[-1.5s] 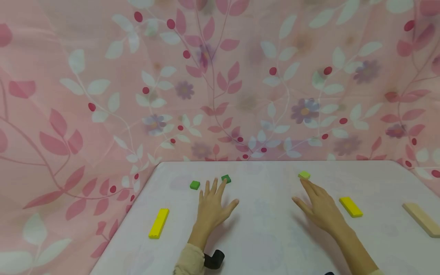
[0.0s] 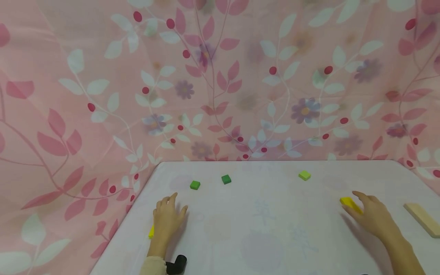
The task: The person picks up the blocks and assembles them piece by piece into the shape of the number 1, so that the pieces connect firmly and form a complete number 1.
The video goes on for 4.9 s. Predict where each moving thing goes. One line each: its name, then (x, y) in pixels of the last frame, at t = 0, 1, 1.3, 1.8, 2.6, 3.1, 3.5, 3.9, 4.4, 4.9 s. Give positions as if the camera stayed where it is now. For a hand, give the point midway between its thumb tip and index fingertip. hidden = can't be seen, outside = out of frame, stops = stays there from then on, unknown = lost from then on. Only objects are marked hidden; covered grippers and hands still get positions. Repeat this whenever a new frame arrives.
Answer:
long yellow block: (154, 228) (154, 228) (161, 221) (163, 223) (167, 222) (166, 222) (168, 225) (179, 226) (180, 227) (187, 215)
left hand: (179, 202) (164, 213) (161, 217) (162, 219) (162, 217) (164, 209) (165, 215) (171, 219) (171, 227) (176, 218)
right hand: (348, 201) (357, 210) (355, 211) (350, 212) (345, 207) stops

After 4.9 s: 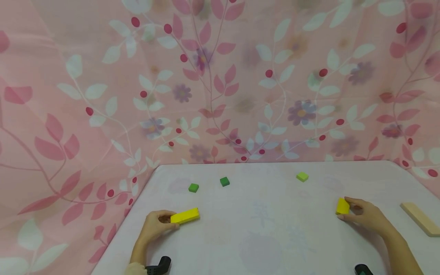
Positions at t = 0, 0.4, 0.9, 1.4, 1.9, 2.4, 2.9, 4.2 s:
long yellow block: (185, 217) (195, 209) (211, 204) (225, 203) (237, 207) (248, 209) (261, 218) (266, 229)
left hand: (175, 221) (184, 215) (201, 209) (214, 208) (227, 210) (238, 211) (250, 220) (256, 231)

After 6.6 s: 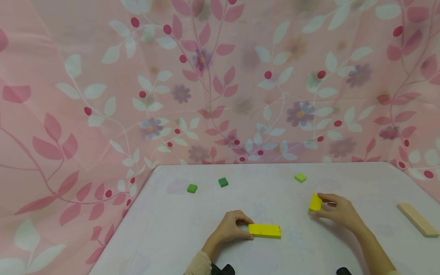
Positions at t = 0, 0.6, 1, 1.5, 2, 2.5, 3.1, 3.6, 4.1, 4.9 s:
short yellow block: (316, 203) (307, 202) (297, 201) (286, 202) (278, 204) (272, 207) (266, 212) (265, 212) stops
right hand: (314, 205) (306, 203) (296, 202) (285, 204) (277, 206) (270, 209) (263, 213) stops

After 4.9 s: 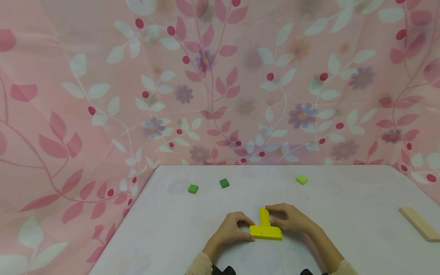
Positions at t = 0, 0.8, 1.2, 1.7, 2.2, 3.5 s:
right hand: (266, 216) (265, 217) (265, 217) (267, 215) (279, 215) (342, 209)

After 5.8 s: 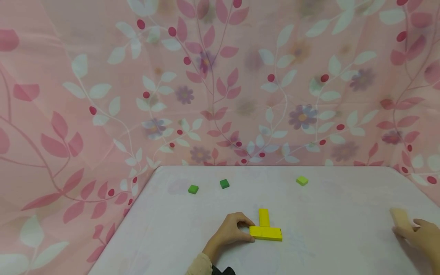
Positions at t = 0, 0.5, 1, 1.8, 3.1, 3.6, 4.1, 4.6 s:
plain wooden block: hidden hidden (374, 218) (373, 220) (334, 201) (320, 197) (309, 193) (297, 193)

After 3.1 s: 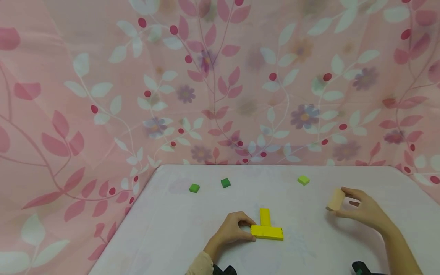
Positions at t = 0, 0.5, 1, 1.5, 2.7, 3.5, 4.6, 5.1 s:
plain wooden block: (336, 200) (322, 196) (310, 192) (299, 192) (279, 191) (274, 191) hidden (266, 196)
right hand: (338, 201) (324, 197) (311, 194) (299, 194) (279, 192) (274, 191) unknown

